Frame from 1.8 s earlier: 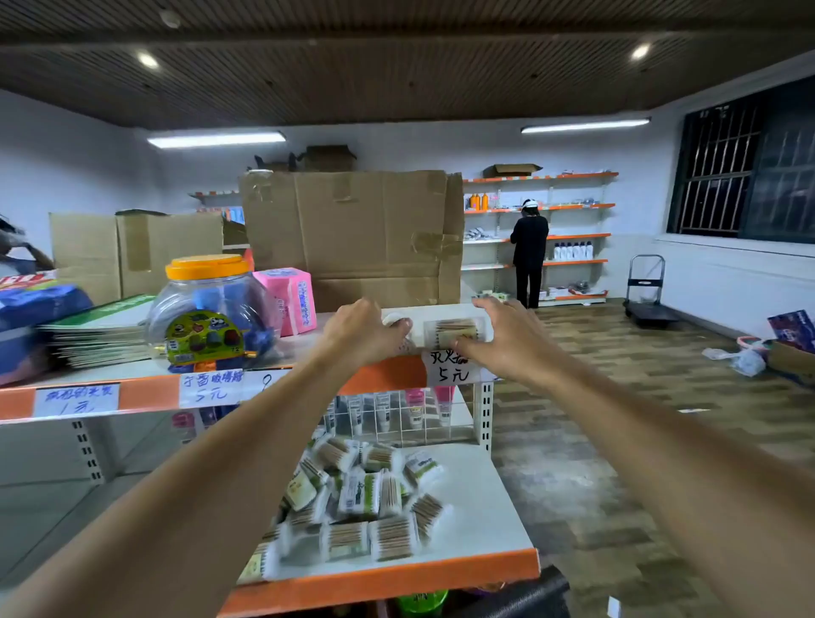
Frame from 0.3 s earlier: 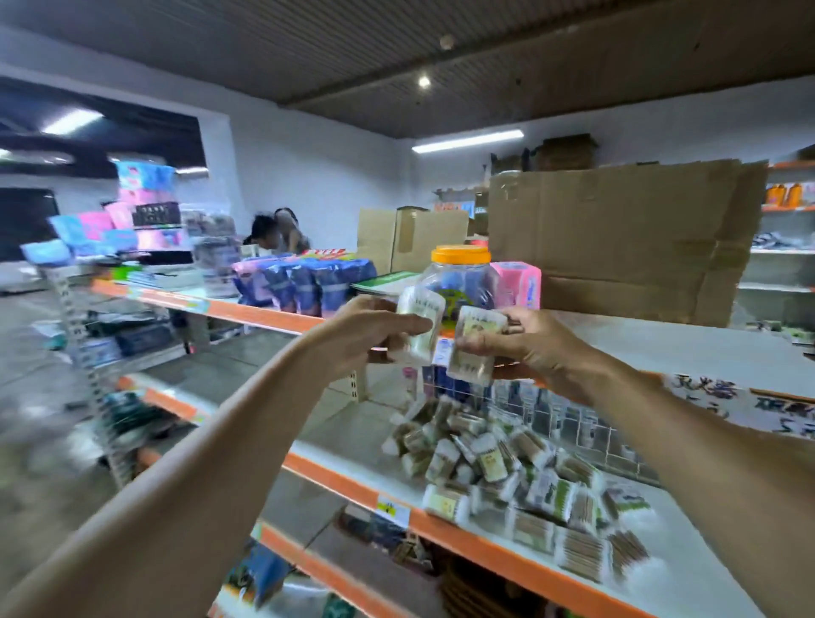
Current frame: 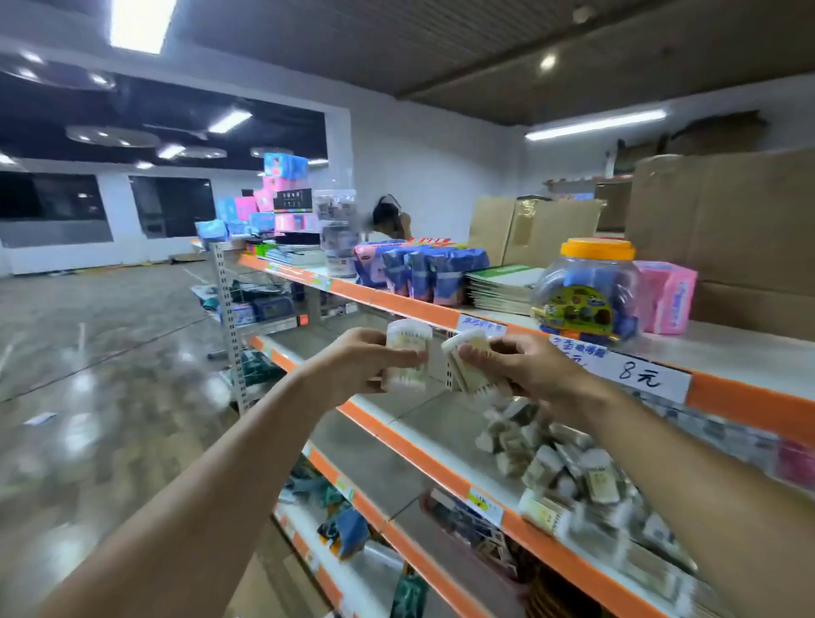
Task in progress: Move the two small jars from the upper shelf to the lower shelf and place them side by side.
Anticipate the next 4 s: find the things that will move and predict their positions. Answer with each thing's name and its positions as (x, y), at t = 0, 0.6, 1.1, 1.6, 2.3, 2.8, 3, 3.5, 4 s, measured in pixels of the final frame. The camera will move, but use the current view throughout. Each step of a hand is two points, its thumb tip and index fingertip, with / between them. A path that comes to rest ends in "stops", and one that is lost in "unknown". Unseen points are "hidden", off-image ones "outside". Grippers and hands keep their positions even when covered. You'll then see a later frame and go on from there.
small clear toothpick jar: (406, 354) (256, 415) (169, 380) (146, 329) (200, 298) (241, 297) (250, 297) (271, 304) (288, 319)
small clear toothpick jar: (476, 370) (327, 404) (230, 368) (196, 320) (231, 297) (253, 294) (256, 289) (269, 299) (281, 313)
left hand: (424, 361)/(420, 357) (273, 418)/(275, 409) (180, 388)/(177, 377) (157, 329)/(156, 323) (207, 299)/(205, 294) (242, 298)/(242, 295) (252, 295)/(250, 293) (268, 305)/(272, 302) (286, 317)/(289, 319)
right hand: (461, 347)/(481, 372) (310, 392)/(311, 393) (224, 375)/(227, 364) (191, 327)/(200, 318) (227, 302)/(237, 297) (247, 294)/(265, 297) (258, 296)/(263, 292) (270, 305)/(281, 303) (282, 321)/(290, 318)

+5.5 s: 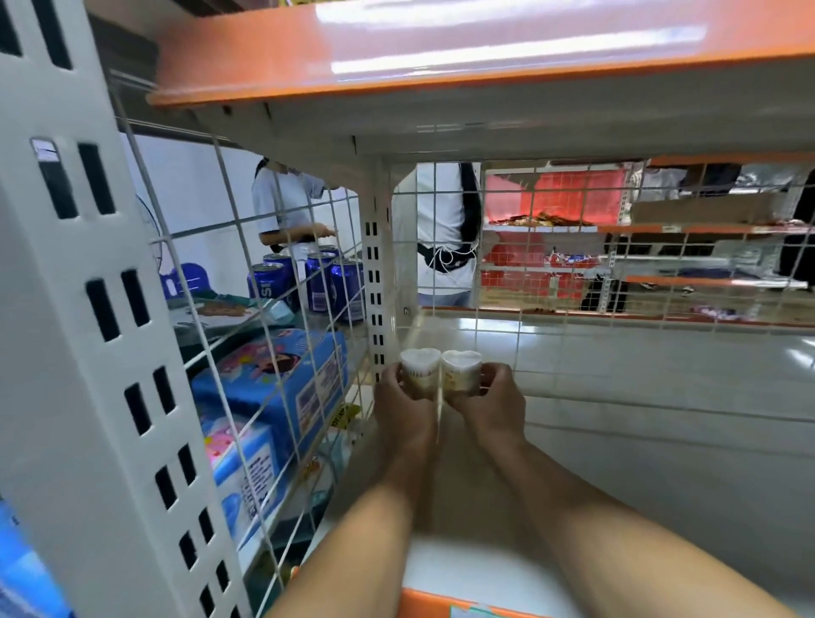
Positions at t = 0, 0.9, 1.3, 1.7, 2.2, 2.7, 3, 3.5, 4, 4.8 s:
left hand: (431, 390)/(407, 362) (440, 388)/(414, 360) (440, 386)/(402, 371) (429, 398)/(404, 385) (627, 454)/(607, 459) outside unknown
right hand: (445, 393)/(477, 371) (451, 387)/(479, 373) (482, 415)/(502, 382) (551, 450)/(560, 433) (808, 538)/(801, 515) unknown

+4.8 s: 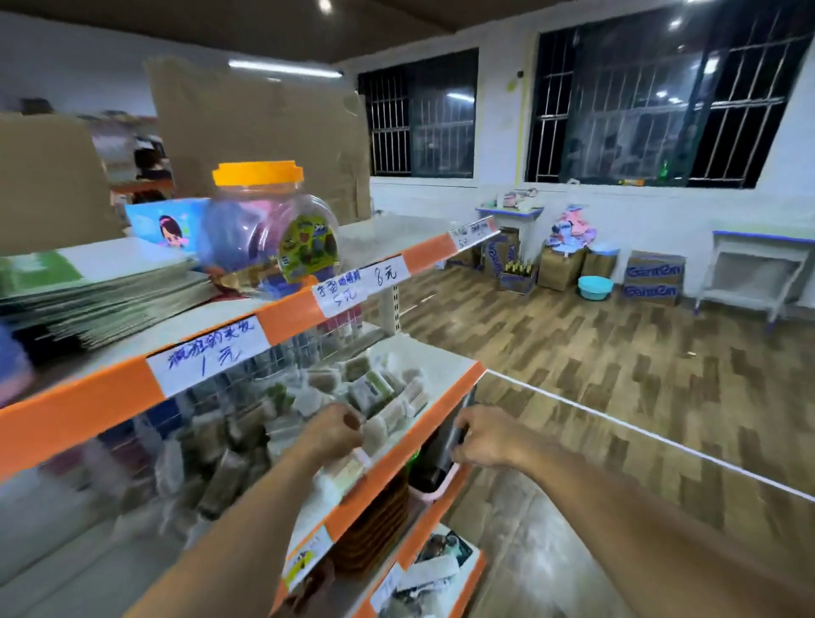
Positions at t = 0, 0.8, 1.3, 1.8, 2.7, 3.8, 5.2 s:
small clear toothpick jar: hidden (348, 456) (313, 449) (290, 480) (164, 572) hidden hidden
small clear toothpick jar: hidden (368, 437) (343, 453) (333, 446) (230, 514) hidden hidden
left hand: (361, 439)/(361, 435) (370, 481)/(338, 442) (333, 464)/(304, 455) (297, 473)/(284, 477) (171, 561)/(151, 571) unknown
right hand: (456, 453)/(461, 438) (374, 431)/(358, 419) (355, 451)/(336, 436) (332, 440)/(334, 432) (216, 532)/(204, 507) unknown

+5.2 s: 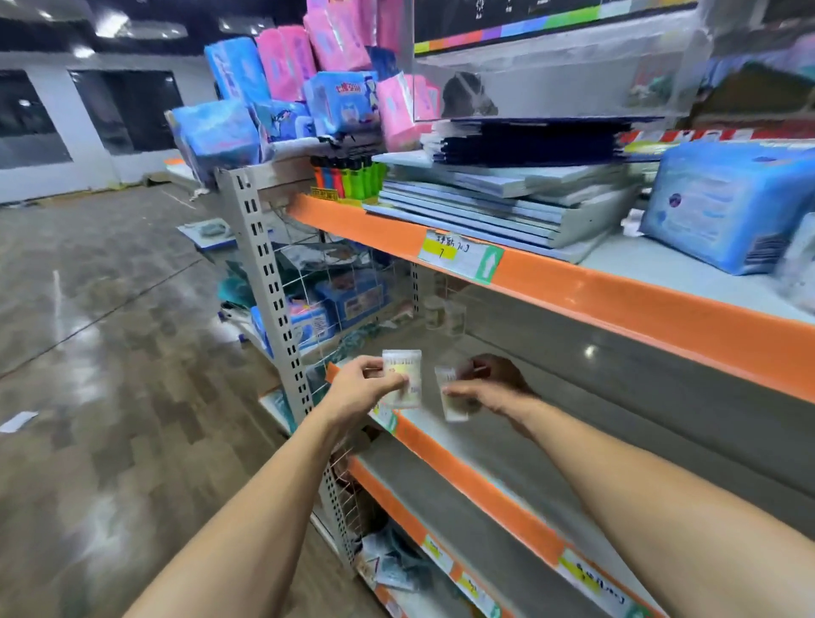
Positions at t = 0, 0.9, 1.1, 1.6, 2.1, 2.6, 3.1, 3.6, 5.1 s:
small clear toothpick jar: (401, 378) (403, 322) (405, 321) (416, 321) (421, 319) (421, 320) (421, 320) (421, 320) hidden
small clear toothpick jar: (455, 391) (440, 335) (440, 335) (439, 330) (442, 328) (442, 329) (442, 329) (442, 329) hidden
left hand: (407, 380)/(401, 370) (403, 327)/(408, 318) (406, 327)/(410, 313) (413, 328)/(415, 311) (418, 327)/(418, 309) (416, 330)/(411, 311) (413, 341)/(411, 340) (534, 438)/(527, 441) unknown
right hand: (442, 390)/(458, 381) (428, 337)/(449, 325) (426, 337)/(450, 326) (425, 332)/(452, 321) (428, 328)/(457, 320) (427, 340)/(462, 330) (444, 358)/(461, 361) (568, 468)/(597, 479) unknown

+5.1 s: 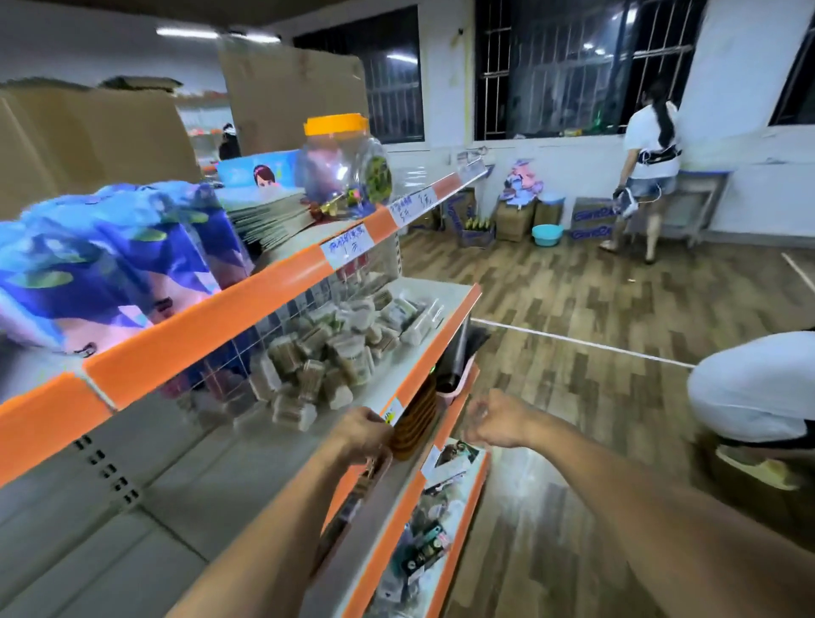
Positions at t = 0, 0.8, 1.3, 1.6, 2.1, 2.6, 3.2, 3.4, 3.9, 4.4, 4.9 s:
small clear toothpick jar: hidden (415, 335) (415, 335) (416, 333) (412, 335) (399, 325) (403, 333) (394, 337) (366, 359) (351, 426) (377, 559)
small clear toothpick jar: hidden (438, 309) (438, 309) (435, 309) (433, 315) (432, 285) (424, 299) (417, 299) (388, 320) (365, 366) (375, 472)
left hand: (384, 435)/(388, 438) (432, 334)/(432, 338) (432, 309)/(417, 312) (432, 316)/(414, 316) (431, 325)/(409, 318) (420, 300)/(395, 307) (426, 306)/(404, 319) (415, 313)/(395, 319) (388, 344)/(379, 341) (377, 385)/(345, 397) (409, 487)/(383, 557)
right hand: (466, 441)/(470, 431) (487, 315)/(486, 311) (457, 308)/(446, 297) (440, 311)/(430, 294) (443, 319)/(428, 304) (430, 283)/(430, 276) (420, 298)/(406, 293) (421, 303)/(404, 299) (384, 317)/(366, 315) (362, 372)/(369, 369) (403, 460)/(364, 477)

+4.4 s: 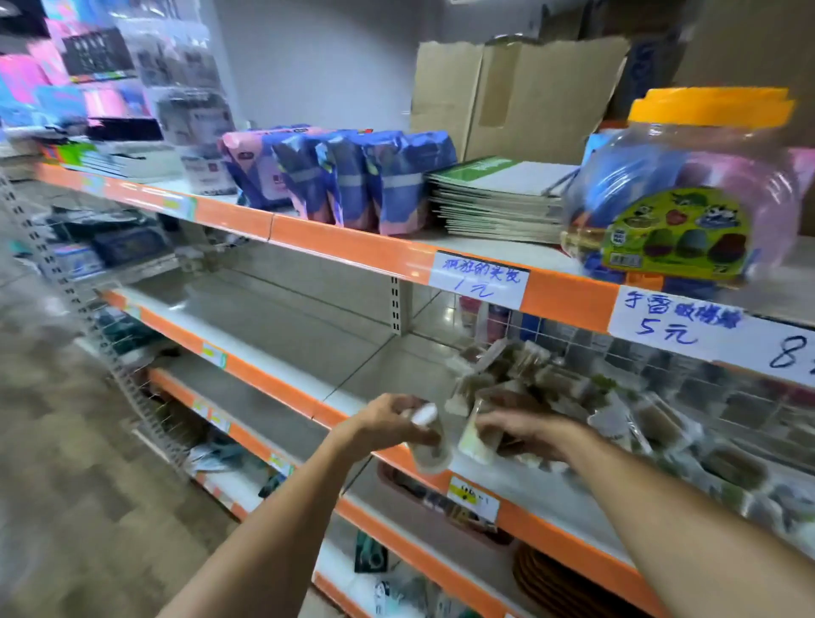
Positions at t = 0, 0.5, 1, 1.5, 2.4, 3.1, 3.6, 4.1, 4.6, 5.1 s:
small clear toothpick jar: (428, 437) (283, 464) (117, 460) (23, 409) (42, 295) (107, 266) (148, 264) (160, 262) (165, 258) (158, 254)
small clear toothpick jar: (485, 427) (337, 445) (180, 430) (94, 377) (90, 286) (135, 267) (169, 269) (181, 267) stops
left hand: (441, 436)/(434, 411) (293, 463)/(263, 452) (114, 456)/(107, 434) (24, 404)/(11, 387) (43, 293)/(36, 278) (104, 265)/(111, 251) (142, 268)/(152, 252) (159, 263)/(166, 249) (166, 262)/(173, 247) (155, 255)/(156, 239)
right hand: (469, 421)/(476, 429) (323, 459)/(341, 440) (163, 442)/(183, 426) (72, 381)/(96, 369) (74, 289)/(93, 278) (121, 269)/(143, 264) (154, 266)/(180, 266) (167, 271)/(191, 263) (159, 261)/(195, 264) (166, 274)/(194, 268)

